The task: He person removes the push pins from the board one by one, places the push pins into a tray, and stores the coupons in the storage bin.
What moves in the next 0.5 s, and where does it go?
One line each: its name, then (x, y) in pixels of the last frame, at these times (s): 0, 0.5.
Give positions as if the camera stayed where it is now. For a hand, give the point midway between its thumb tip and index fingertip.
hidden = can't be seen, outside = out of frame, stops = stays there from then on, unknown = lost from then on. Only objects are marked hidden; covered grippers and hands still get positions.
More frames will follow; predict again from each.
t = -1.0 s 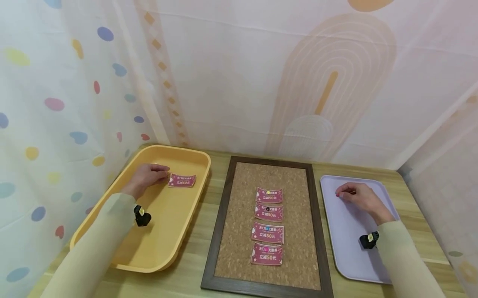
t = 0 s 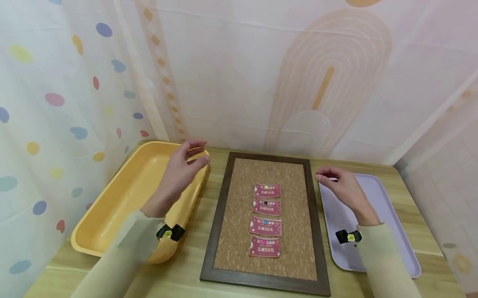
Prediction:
left hand: (198, 151) (233, 165)
right hand: (305, 175) (287, 174)

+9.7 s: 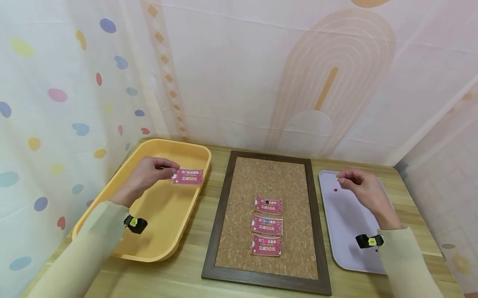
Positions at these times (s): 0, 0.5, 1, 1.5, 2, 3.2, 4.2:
pink coupon: (187, 176) (180, 180) (177, 183) (178, 186) stops
yellow push pin: (337, 179) (342, 184) (343, 191) (341, 196) (339, 196) hidden hidden
left hand: (168, 170) (161, 173) (158, 176) (159, 179) (160, 181) (180, 162) (233, 177)
right hand: (326, 179) (331, 185) (332, 191) (330, 195) (329, 197) (315, 185) (283, 184)

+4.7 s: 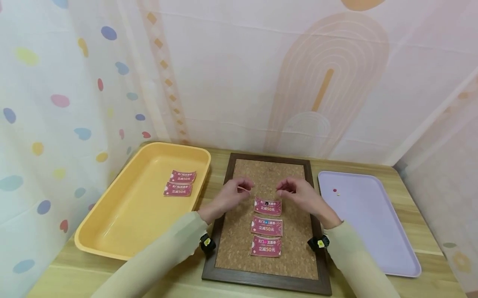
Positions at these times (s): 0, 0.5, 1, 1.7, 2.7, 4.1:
left hand: (241, 190) (245, 195) (247, 200) stops
right hand: (266, 190) (257, 199) (257, 201) stops

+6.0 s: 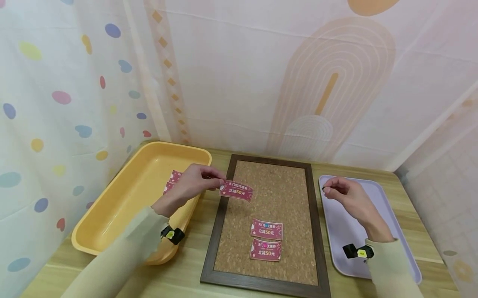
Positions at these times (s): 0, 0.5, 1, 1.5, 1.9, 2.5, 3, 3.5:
pink coupon: (236, 190) (209, 189) (181, 191) (174, 199) (171, 204) (177, 205) stops
black push pin: (323, 189) (334, 194) (342, 196) (343, 201) (342, 205) (340, 207) (340, 207) hidden
left hand: (214, 181) (187, 179) (163, 182) (155, 190) (152, 196) (150, 186) (168, 163) (206, 168)
right hand: (313, 190) (322, 194) (331, 196) (332, 201) (332, 205) (333, 205) (330, 197) (319, 193)

